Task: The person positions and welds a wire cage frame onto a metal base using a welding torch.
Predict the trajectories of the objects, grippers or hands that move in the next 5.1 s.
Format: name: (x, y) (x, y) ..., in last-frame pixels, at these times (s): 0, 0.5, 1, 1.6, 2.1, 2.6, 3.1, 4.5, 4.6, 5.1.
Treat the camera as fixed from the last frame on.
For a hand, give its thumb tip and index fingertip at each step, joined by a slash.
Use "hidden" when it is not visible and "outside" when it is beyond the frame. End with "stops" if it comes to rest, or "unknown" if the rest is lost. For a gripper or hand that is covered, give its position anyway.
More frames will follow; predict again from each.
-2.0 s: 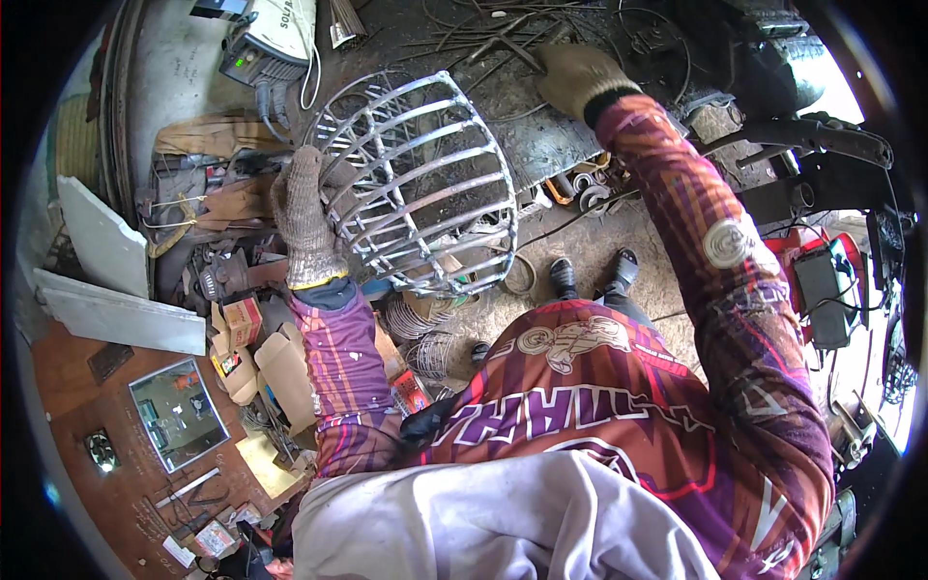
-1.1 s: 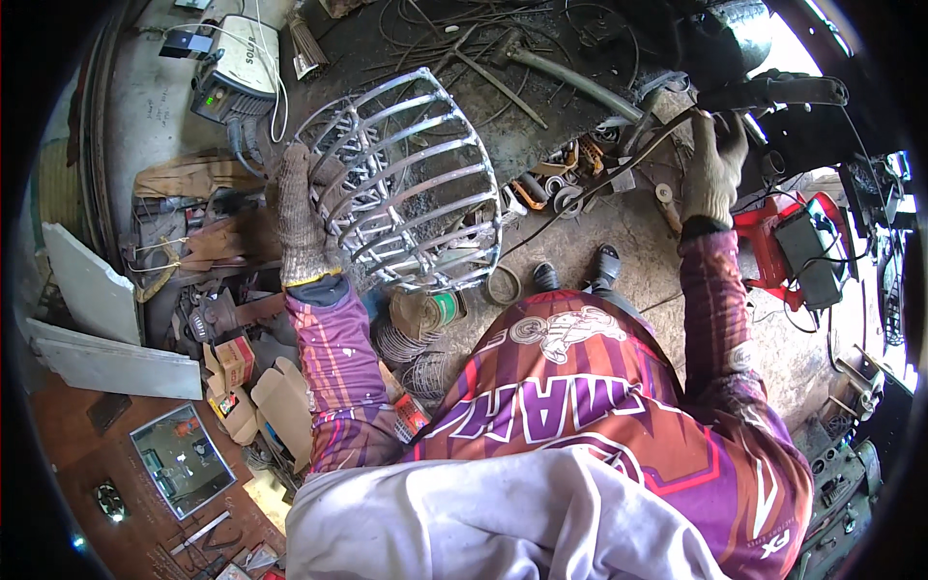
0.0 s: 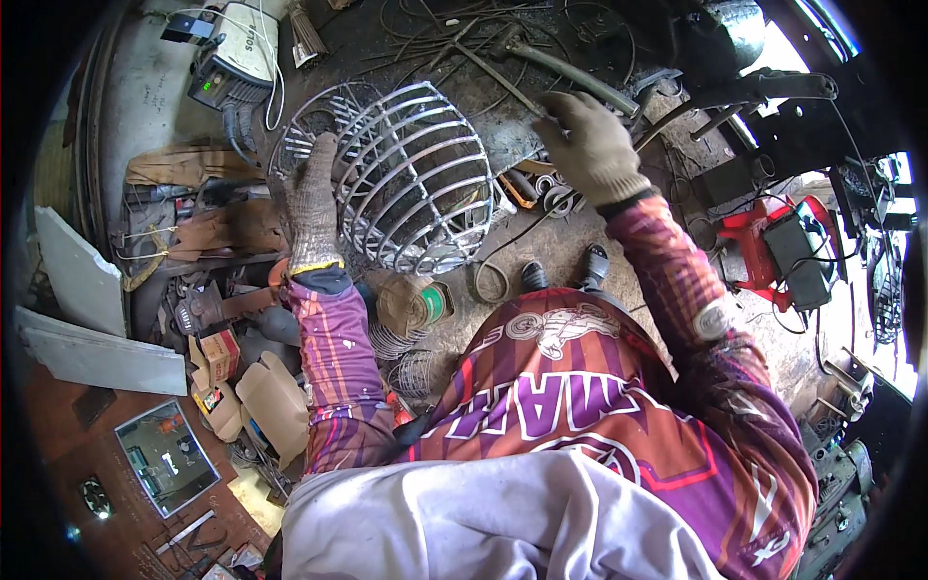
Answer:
metal chipping hammer: (489, 71) (478, 67) (574, 151) (539, 155) (535, 162) (543, 139) (522, 153) (515, 152) (532, 124) (503, 140)
left hand: (324, 140)/(335, 152) (347, 133)/(350, 154) (384, 130)/(355, 138) (385, 132)/(358, 135) (383, 131)/(358, 137) (384, 132)/(359, 142) stops
right hand: (543, 122)/(549, 98) (501, 95)/(502, 84) (584, 205)/(583, 181) (553, 221)/(554, 171) (552, 226)/(555, 176) (547, 207)/(555, 158) (536, 209)/(542, 163) (536, 204)/(537, 162) (541, 187)/(545, 144) (524, 188)/(523, 150)

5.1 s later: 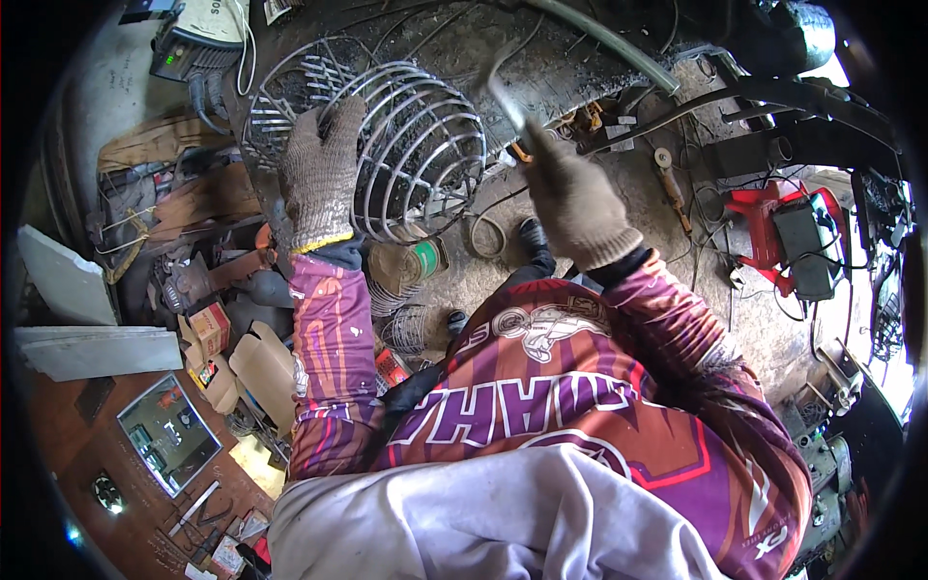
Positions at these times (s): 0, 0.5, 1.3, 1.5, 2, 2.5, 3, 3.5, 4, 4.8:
metal chipping hammer: (510, 110) (537, 88) (506, 105) (504, 118) (512, 114) (522, 113) (522, 95) (575, 112) (556, 126) (581, 105)
left hand: (357, 105)/(337, 114) (355, 104)/(337, 114) (353, 103)/(332, 111) (357, 100)/(338, 108) (359, 105)/(341, 113) (358, 102)/(339, 108) (355, 103)/(335, 111) (351, 97)/(334, 112) (344, 81)/(311, 108) (363, 85)/(304, 102)
right hand: (534, 166)/(533, 119) (541, 162)/(545, 117) (528, 168)/(529, 120) (529, 176)/(531, 129) (538, 182)/(538, 134) (547, 174)/(554, 122) (543, 176)/(545, 121) (587, 178)/(591, 132) (577, 194)/(579, 143) (563, 185)/(572, 140)

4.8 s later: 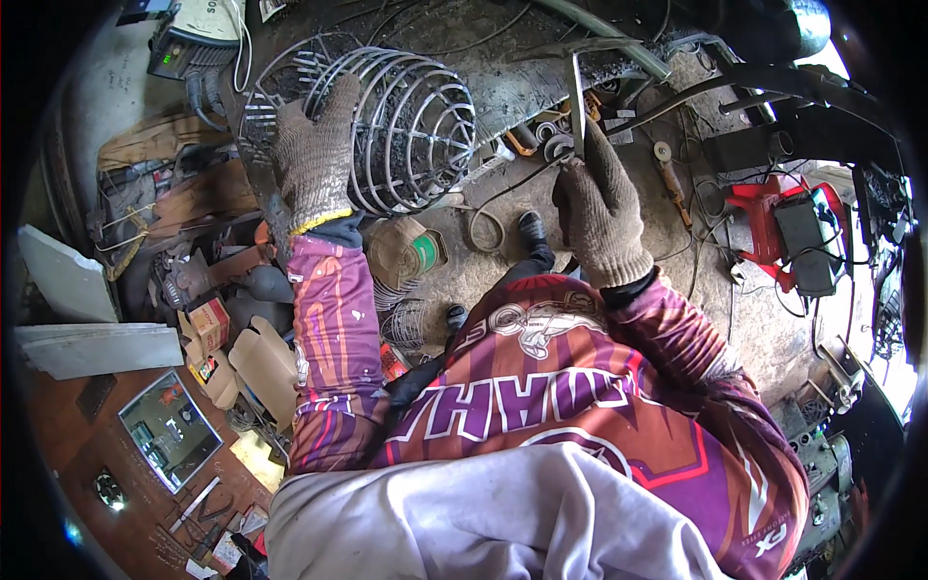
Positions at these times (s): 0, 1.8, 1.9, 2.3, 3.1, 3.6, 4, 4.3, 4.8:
metal chipping hammer: (576, 94) (542, 107) (550, 113) (560, 116) (527, 156) (541, 141) (546, 127) (528, 153) (539, 140)
right hand: (557, 174)/(567, 129) (553, 173)/(556, 128) (561, 182)/(563, 133) (560, 192)/(561, 144) (548, 213)/(549, 167) (550, 203)/(552, 155) (553, 198)/(555, 157) (549, 208)/(549, 162) (547, 199)/(551, 155)

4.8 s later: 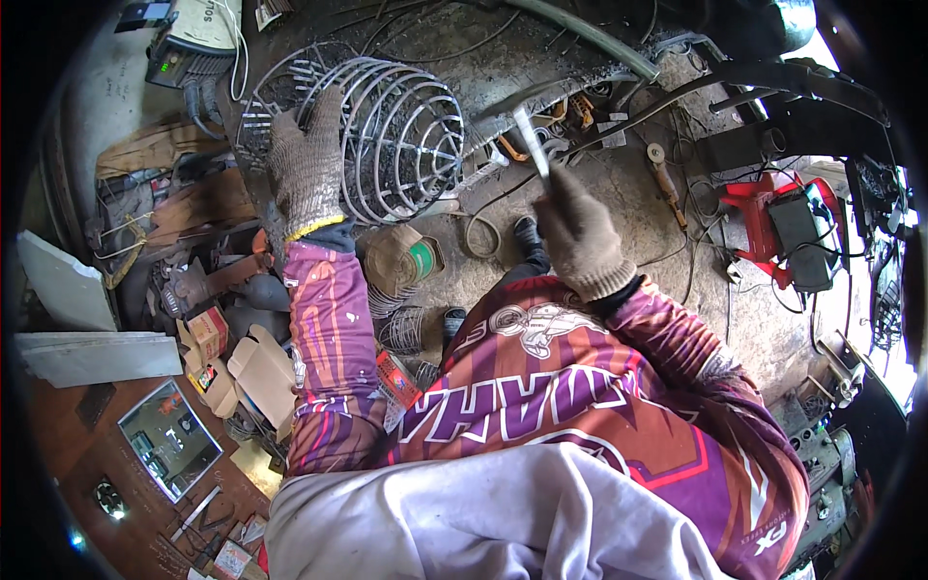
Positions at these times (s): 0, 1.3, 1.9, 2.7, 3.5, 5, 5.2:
metal chipping hammer: (534, 145) (627, 125) (631, 130) (621, 137) (545, 135) (540, 141) (516, 188)
left hand: (341, 91)/(292, 111) (275, 139)/(287, 111) (271, 107)/(300, 89) (322, 84)/(316, 99) (348, 75)/(321, 90) stops
right hand: (543, 203)/(546, 160) (622, 178)/(622, 152) (625, 182)/(625, 155) (617, 195)/(615, 169) (556, 192)/(551, 162) (551, 205)/(549, 164) (568, 210)/(550, 168)

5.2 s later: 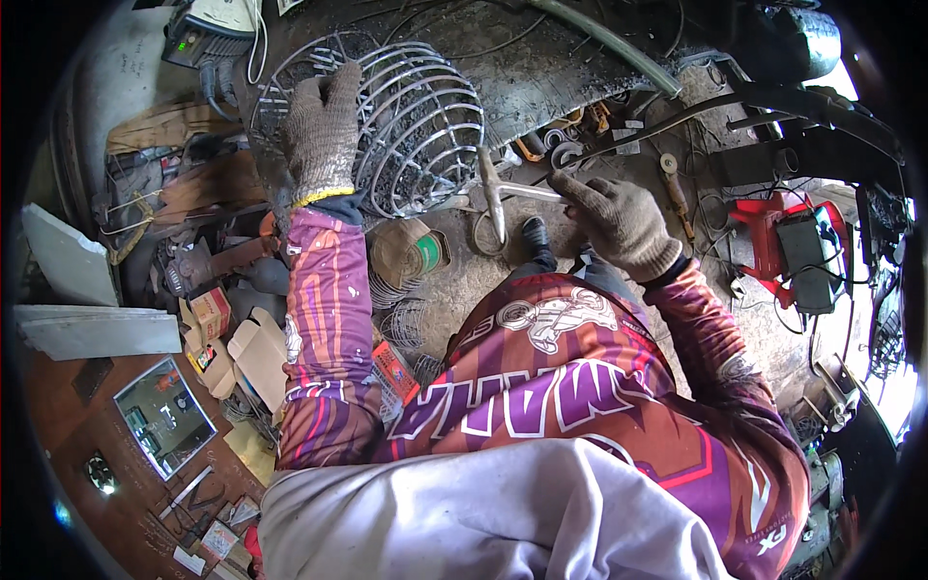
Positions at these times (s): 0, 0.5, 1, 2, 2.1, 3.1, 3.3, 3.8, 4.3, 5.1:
metal chipping hammer: (522, 191) (515, 169) (510, 176) (547, 131) (555, 122) (539, 116) (532, 136) (547, 108) (534, 109) (562, 99)
right hand: (574, 217)/(558, 174) (575, 187)/(555, 153) (575, 187)/(549, 148) (576, 169)/(572, 128) (575, 162)/(572, 125) (560, 165)/(553, 153) (557, 173)/(552, 154) (558, 161)/(551, 157) (558, 146)/(551, 149) (591, 136)/(578, 142)

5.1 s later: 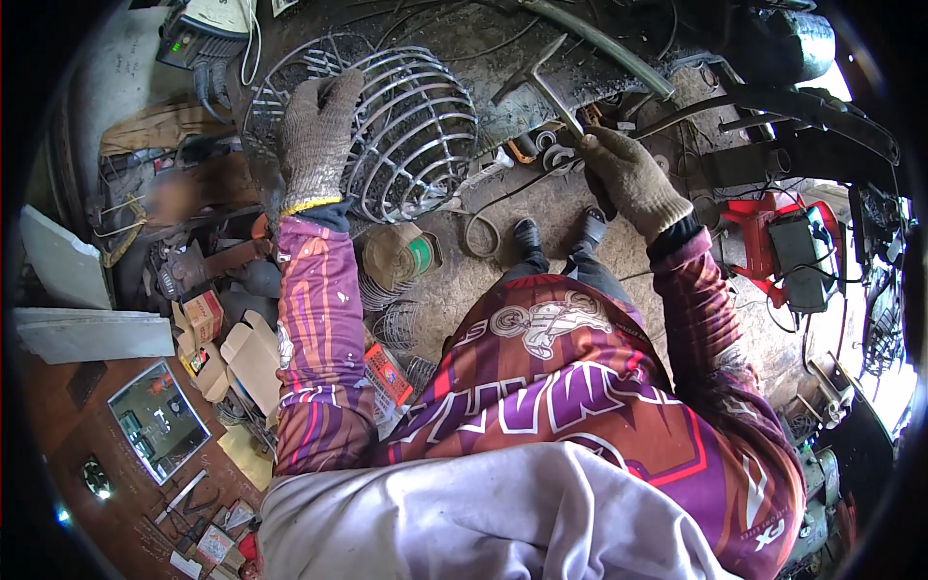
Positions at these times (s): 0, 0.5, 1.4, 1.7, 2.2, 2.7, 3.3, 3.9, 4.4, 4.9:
metal chipping hammer: (554, 101) (542, 100) (550, 134) (530, 148) (543, 134) (533, 140) (533, 146) (552, 114) (533, 129) (518, 145)
right hand: (583, 138)/(570, 144) (562, 153)/(557, 139) (570, 179)/(564, 157) (558, 189)/(552, 173) (557, 183)/(549, 172) (553, 189)/(550, 184) (558, 190)/(558, 186) (565, 169)/(559, 162) (556, 173)/(551, 167) (549, 183)/(547, 177)

